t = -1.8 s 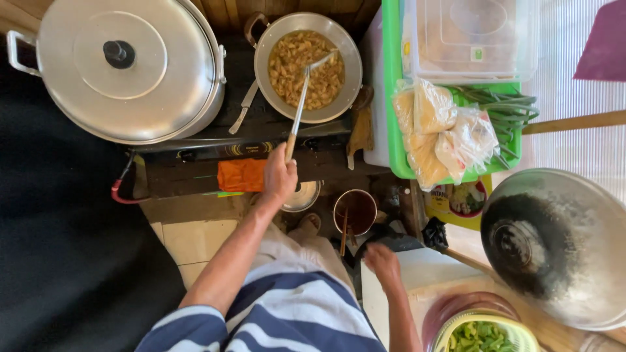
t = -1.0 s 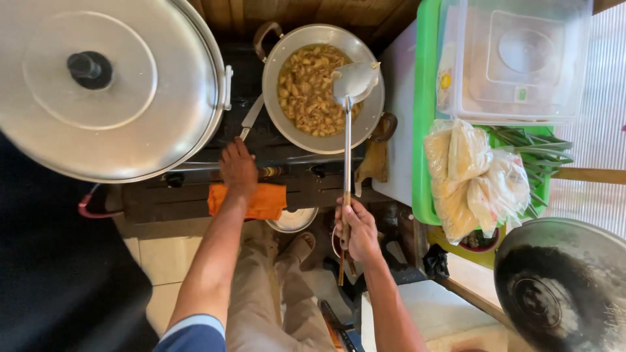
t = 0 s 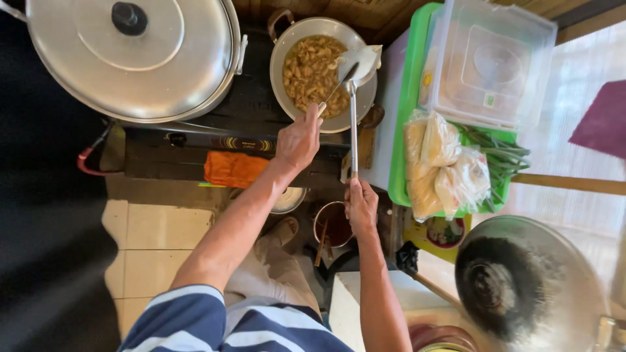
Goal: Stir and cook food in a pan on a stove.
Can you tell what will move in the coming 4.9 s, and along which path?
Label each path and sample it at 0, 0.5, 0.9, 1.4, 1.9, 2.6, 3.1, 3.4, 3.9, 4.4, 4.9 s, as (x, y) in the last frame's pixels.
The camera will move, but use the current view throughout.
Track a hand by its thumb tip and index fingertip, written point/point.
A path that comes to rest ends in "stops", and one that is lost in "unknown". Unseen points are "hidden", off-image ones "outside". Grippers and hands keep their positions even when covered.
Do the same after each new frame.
long metal spatula with wooden handle: (353, 122) (357, 122) (350, 133) (355, 142) (347, 140) (351, 141) (352, 148) (357, 144) stops
small kitchen knife: (334, 92) (306, 104) (302, 94) (324, 130) (325, 119) (320, 115) (309, 116) (319, 127) (303, 111) (316, 113) (311, 144)
left hand: (317, 122)/(314, 111) (301, 124)/(295, 123) (298, 102)/(305, 108) (317, 136)/(320, 144) (312, 131)/(317, 118) (305, 131)/(314, 117) (295, 131)/(300, 117) (307, 147)/(309, 129) (294, 127)/(293, 111) (302, 119)/(308, 120) (298, 158)/(303, 154)
right hand: (354, 180)/(345, 185) (363, 181)/(354, 186) (357, 188)/(350, 195) (361, 191)/(354, 197) (360, 193)/(362, 191) (360, 197)/(367, 191) (352, 206)/(359, 199) (355, 199)/(354, 197) (354, 201)/(351, 197) (351, 202)/(357, 189) (357, 199)/(361, 194)

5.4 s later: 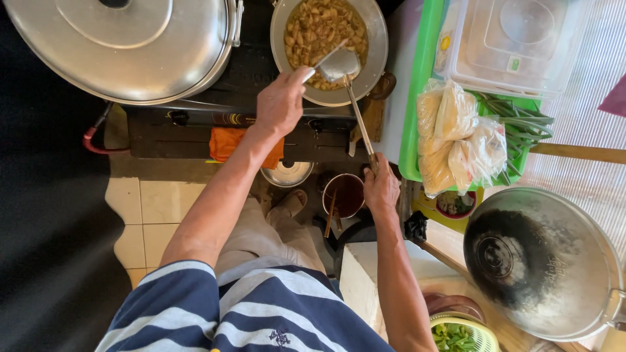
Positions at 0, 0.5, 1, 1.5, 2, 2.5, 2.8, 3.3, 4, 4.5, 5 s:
long metal spatula with wooden handle: (356, 110) (350, 110) (353, 108) (364, 107) (369, 101) (372, 101) (355, 119) (349, 126) (329, 91) (305, 70) (327, 59)
small kitchen knife: (320, 64) (298, 58) (318, 55) (318, 76) (306, 66) (277, 74) (257, 97) (257, 87) (281, 77) stops
left hand: (303, 87)/(310, 73) (292, 74)/(291, 60) (308, 66)/(313, 64) (306, 97)/(307, 87) (297, 74)/(296, 77) (273, 107)/(271, 104) (259, 118)/(255, 119) (269, 121)/(268, 119) (306, 152)/(298, 137) (284, 128)/(276, 112) (302, 106)/(296, 95)
right hand: (367, 170)/(377, 155) (369, 170)/(373, 156) (368, 170)/(374, 155) (377, 167)/(384, 152) (393, 161)/(397, 145) (375, 166)/(385, 152) (348, 180)/(355, 169) (338, 183)/(337, 174) (337, 190)/(335, 176) (364, 250)/(363, 240) (356, 242)/(355, 231)

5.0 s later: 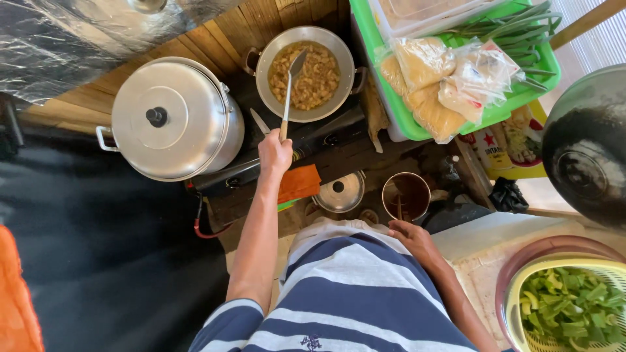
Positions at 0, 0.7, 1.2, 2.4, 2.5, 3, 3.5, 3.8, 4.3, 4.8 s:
long metal spatula with wooden handle: (288, 98) (305, 91) (304, 97) (294, 91) (280, 91) (286, 102) (273, 114) (280, 100) (293, 113) (290, 136)
left hand: (288, 139)/(282, 133) (306, 131)/(300, 129) (303, 139)/(298, 137) (290, 126)/(288, 110) (281, 131)/(277, 114) (281, 139)/(279, 126) (273, 145)/(268, 141) (277, 143)/(272, 133) (287, 154)/(282, 145) (269, 166)/(273, 154)

